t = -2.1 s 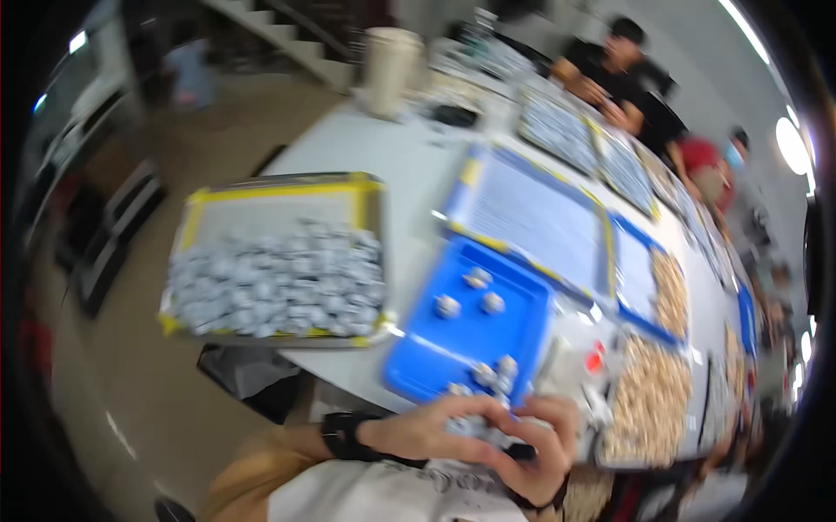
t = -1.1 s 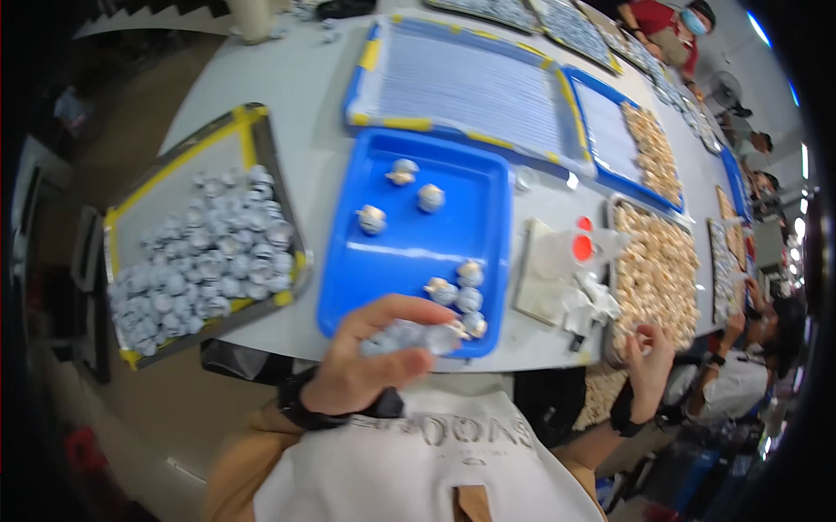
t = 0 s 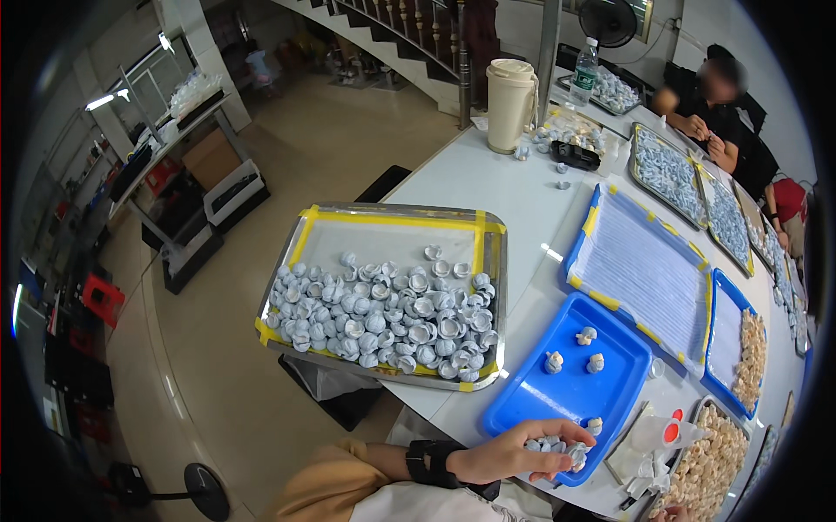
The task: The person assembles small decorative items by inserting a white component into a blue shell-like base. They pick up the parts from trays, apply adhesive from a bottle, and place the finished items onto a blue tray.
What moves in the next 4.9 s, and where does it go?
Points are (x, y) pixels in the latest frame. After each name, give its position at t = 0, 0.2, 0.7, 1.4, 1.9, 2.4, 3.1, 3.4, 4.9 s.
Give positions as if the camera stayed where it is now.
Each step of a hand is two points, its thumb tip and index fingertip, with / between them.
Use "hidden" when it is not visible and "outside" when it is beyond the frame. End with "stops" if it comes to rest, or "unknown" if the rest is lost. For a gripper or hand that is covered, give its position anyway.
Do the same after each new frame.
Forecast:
handful of light blue shells: (555, 450) (557, 451) (539, 481) (523, 504) (539, 462) (539, 460) (540, 476) (536, 472) (538, 440)
small cream doll head: hidden hidden outside (569, 498) (642, 476) (638, 476) (557, 501) (549, 495) (556, 419)
left hand: (573, 458)/(592, 443) (573, 461)/(591, 444) (545, 509)/(569, 488) outside/(568, 502) (539, 485)/(558, 463) (546, 479)/(556, 451) (538, 518)/(563, 473) (545, 507)/(562, 470) (535, 446)/(544, 430)
right hand: (662, 512)/(670, 510) (665, 506)/(674, 507) outside (564, 505)/(599, 485) (638, 481)/(654, 469) (634, 483)/(650, 471) (556, 507)/(581, 486) (535, 510)/(570, 475) unknown

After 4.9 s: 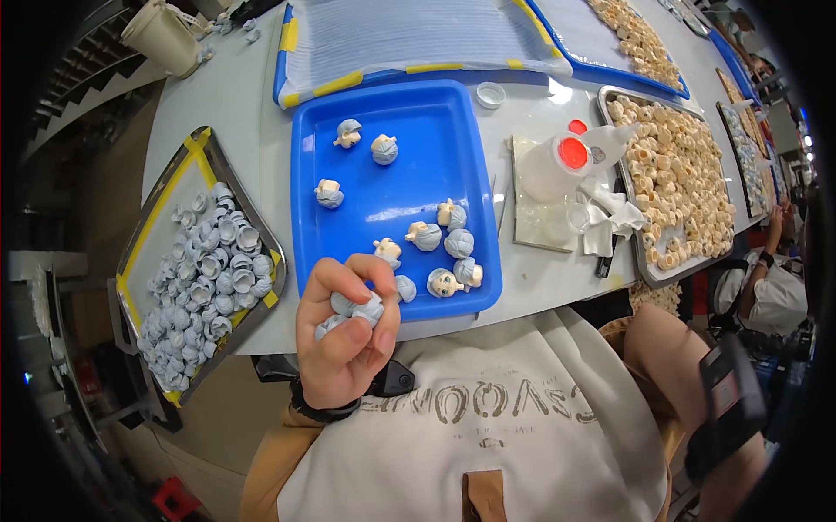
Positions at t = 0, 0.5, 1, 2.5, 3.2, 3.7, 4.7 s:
handful of light blue shells: (350, 315) (355, 324) (397, 376) (402, 323) (404, 319) (388, 333) (361, 341)
small cream doll head: hidden hidden (664, 265) (584, 222) (574, 302) (451, 321) (467, 282)
left hand: (347, 328)/(353, 294) (351, 336)/(362, 295) (440, 404)/(456, 396) (414, 337)/(435, 285) (431, 340)/(436, 283) (446, 355)/(439, 299) (351, 315)/(371, 289)

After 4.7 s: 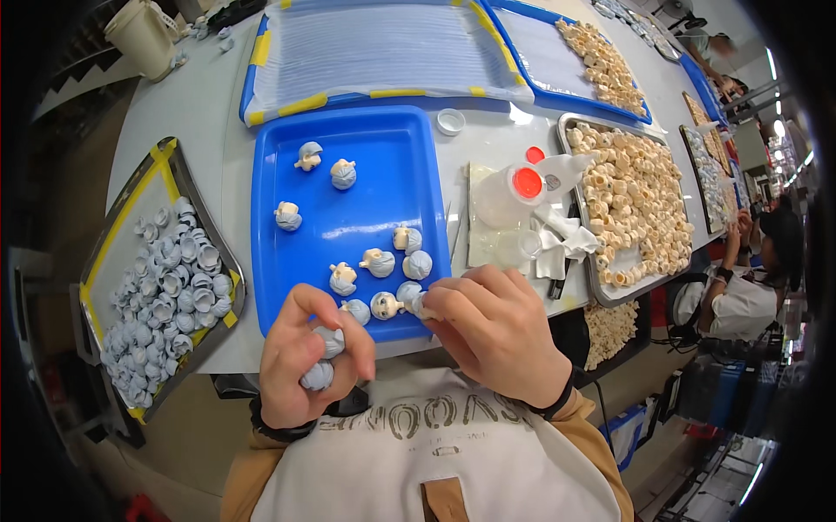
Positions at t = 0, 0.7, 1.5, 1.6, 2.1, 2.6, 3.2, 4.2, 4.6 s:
handful of light blue shells: (323, 359) (342, 341) (376, 365) (375, 378) (390, 375) (385, 364) (380, 356) (355, 365) (360, 366)
small cream doll head: (425, 304) (412, 287) stops
small cream doll head: hidden hidden (418, 359) (425, 353) (565, 254) (537, 244) (554, 251) (416, 364) (421, 357)
left hand: (313, 334)/(333, 309) (327, 344)/(367, 299) (408, 388)/(424, 337) (416, 397)/(432, 350) (418, 398)/(436, 349) (413, 386)/(426, 336) (407, 382)/(414, 327) (412, 388)/(400, 299) (407, 364)/(416, 302)
right hand: (451, 326)/(432, 295) (639, 282)/(656, 256) (430, 361)/(419, 318) (421, 378)/(420, 338) (557, 279)/(569, 243) (544, 258)/(549, 232) (555, 272)/(569, 247) (431, 397)/(417, 350) (411, 393)/(409, 334)

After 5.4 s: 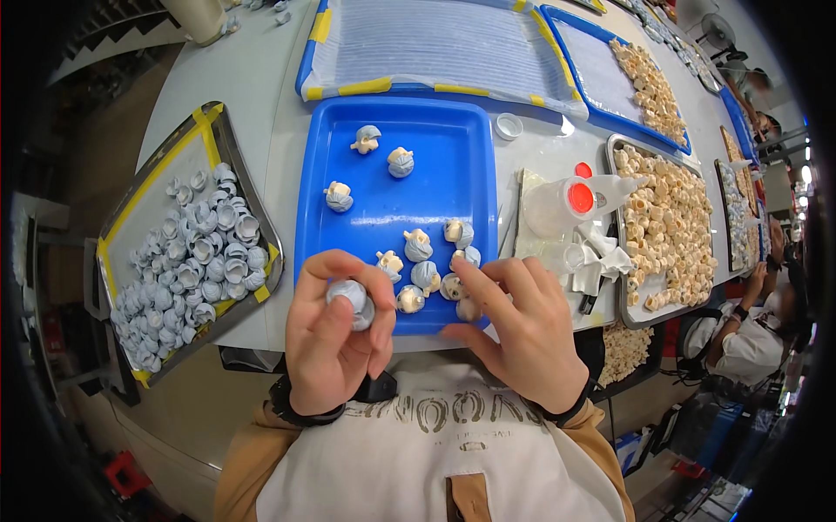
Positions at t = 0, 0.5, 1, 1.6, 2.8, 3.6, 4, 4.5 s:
handful of light blue shells: (349, 301) (337, 308) (397, 330) (436, 364) (431, 353) (411, 349) (372, 335) (309, 309)
small cream doll head: hidden hidden (650, 325) (464, 376) (578, 265) (455, 352) (444, 352) (480, 324)
left hand: (334, 300)/(353, 274) (312, 282)/(353, 262) (405, 355)/(434, 316) (469, 403)/(469, 359) (424, 363)/(453, 328) (422, 346)/(433, 282) (424, 340)/(442, 281) (289, 318)/(285, 282)
right hand: (460, 328)/(464, 272) (650, 306)/(659, 287) (629, 330)/(649, 307) (472, 393)/(473, 349) (581, 281)/(594, 260) (475, 365)/(469, 339) (438, 397)/(440, 330) (475, 349)/(487, 307)

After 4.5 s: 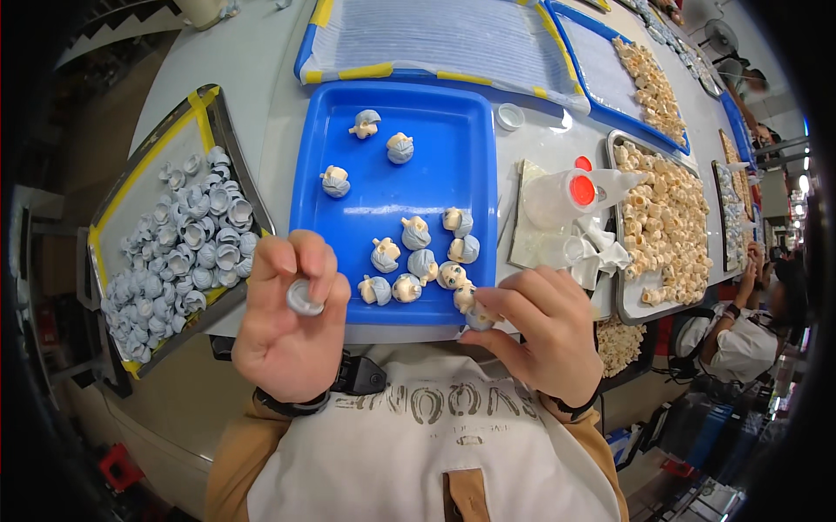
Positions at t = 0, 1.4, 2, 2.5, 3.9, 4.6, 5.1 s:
handful of light blue shells: (304, 296) (343, 293) (352, 308) (357, 309) (345, 285) (353, 285) (358, 281)
small cream doll head: (481, 315) (461, 274) stops
white glue bottle with nozzle: (613, 187) (613, 187) (639, 254) (616, 296) (621, 215) (609, 233) (605, 221)
left hand: (283, 305)/(279, 267) (299, 315)/(347, 257) (305, 325)/(360, 282) (307, 328)/(367, 278) (307, 320)/(347, 246) (316, 313)/(357, 250) (323, 295)/(361, 243)
right hand: (474, 340)/(487, 297) (617, 220)/(652, 193) (628, 254)/(650, 235) (608, 308)/(616, 274) (614, 222)/(631, 208) (608, 240)/(625, 236) (586, 287)/(624, 254)

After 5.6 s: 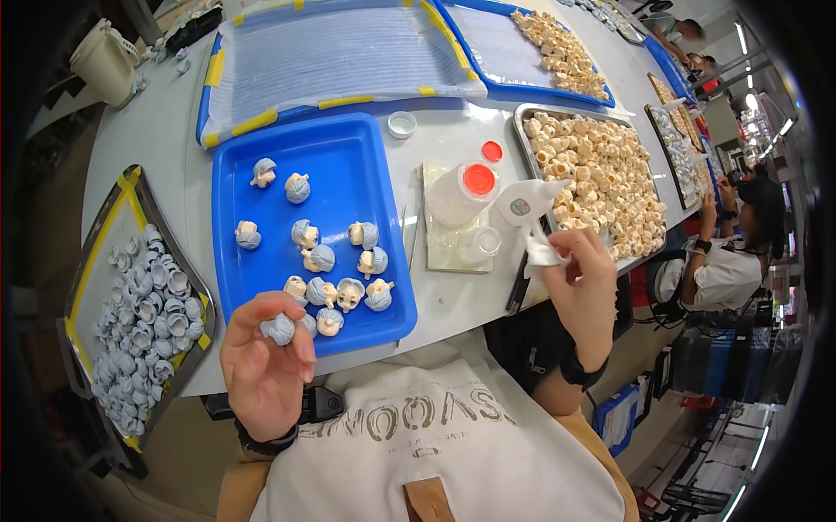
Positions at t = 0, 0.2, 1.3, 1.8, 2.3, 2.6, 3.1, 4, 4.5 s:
handful of light blue shells: (277, 329) (279, 331) (278, 341) (278, 339) (295, 332) (302, 328) (389, 406) (373, 378) (367, 372)
small cream doll head: hidden hidden hidden hidden hidden (608, 264) (416, 410) (513, 242) (500, 244)
crumpled white tissue: (543, 252) (501, 296) (437, 308) (424, 291) (432, 293) stops
left hand: (249, 347)/(276, 297) (251, 347)/(278, 300) (250, 360)/(275, 315) (255, 361)/(276, 305) (282, 360)/(284, 287) (288, 355)/(298, 287) (389, 425)/(412, 390) (349, 385)/(393, 352) (351, 386)/(386, 345)
right hand: (541, 263)/(545, 246) (518, 302)/(515, 287) (460, 329)/(446, 298) (434, 320)/(438, 312) (604, 260)/(616, 245) (598, 260)/(609, 248) (424, 419)/(420, 386) (508, 249)/(522, 230) (497, 255)/(506, 230)

